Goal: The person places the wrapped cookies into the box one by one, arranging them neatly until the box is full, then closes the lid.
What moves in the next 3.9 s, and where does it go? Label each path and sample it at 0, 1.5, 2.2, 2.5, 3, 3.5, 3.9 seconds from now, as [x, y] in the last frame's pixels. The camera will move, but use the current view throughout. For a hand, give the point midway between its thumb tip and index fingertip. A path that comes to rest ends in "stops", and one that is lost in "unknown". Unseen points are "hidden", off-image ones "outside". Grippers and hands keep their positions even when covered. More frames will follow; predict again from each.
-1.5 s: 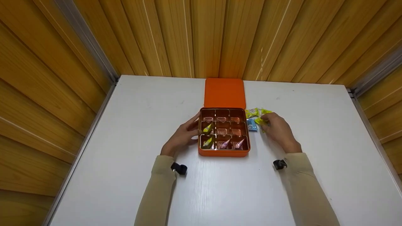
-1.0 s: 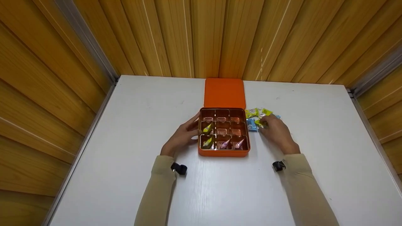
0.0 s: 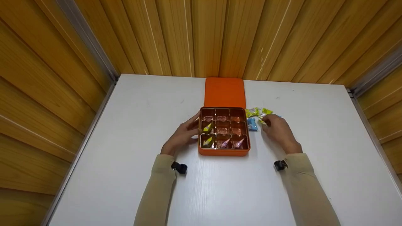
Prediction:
yellow-green wrapped cookie: [261, 122] [262, 120] [261, 118] [259, 117] [256, 116] [251, 117] [246, 118]
right hand: [266, 125] [266, 122] [263, 120] [262, 119] [258, 118] [253, 119] [248, 122]

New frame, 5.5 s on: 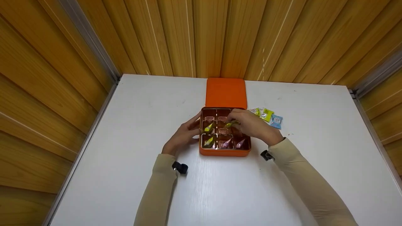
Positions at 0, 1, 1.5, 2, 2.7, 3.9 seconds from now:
right hand: [232, 126] [228, 129] [226, 130] [226, 131] [228, 129] [245, 122]

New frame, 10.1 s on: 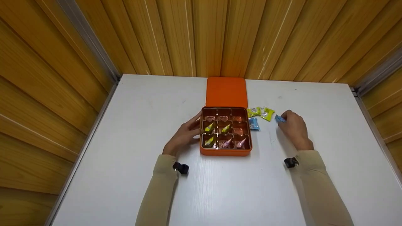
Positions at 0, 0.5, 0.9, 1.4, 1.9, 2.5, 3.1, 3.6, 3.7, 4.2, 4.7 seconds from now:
blue wrapped cookie: [280, 119] [279, 117] [276, 116] [272, 114] [266, 115] [258, 118] [251, 119] [246, 124] [245, 124] [243, 126] [241, 128]
right hand: [285, 123] [284, 121] [279, 118] [275, 117] [270, 117] [261, 121] [255, 123] [249, 126] [248, 127] [247, 130] [244, 131]

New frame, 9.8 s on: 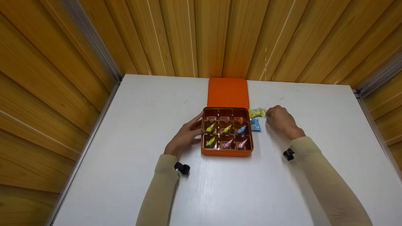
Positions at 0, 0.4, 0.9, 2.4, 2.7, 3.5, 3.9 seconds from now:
right hand: [271, 119] [273, 118] [275, 118] [279, 117] [279, 115] [274, 112] [270, 111]

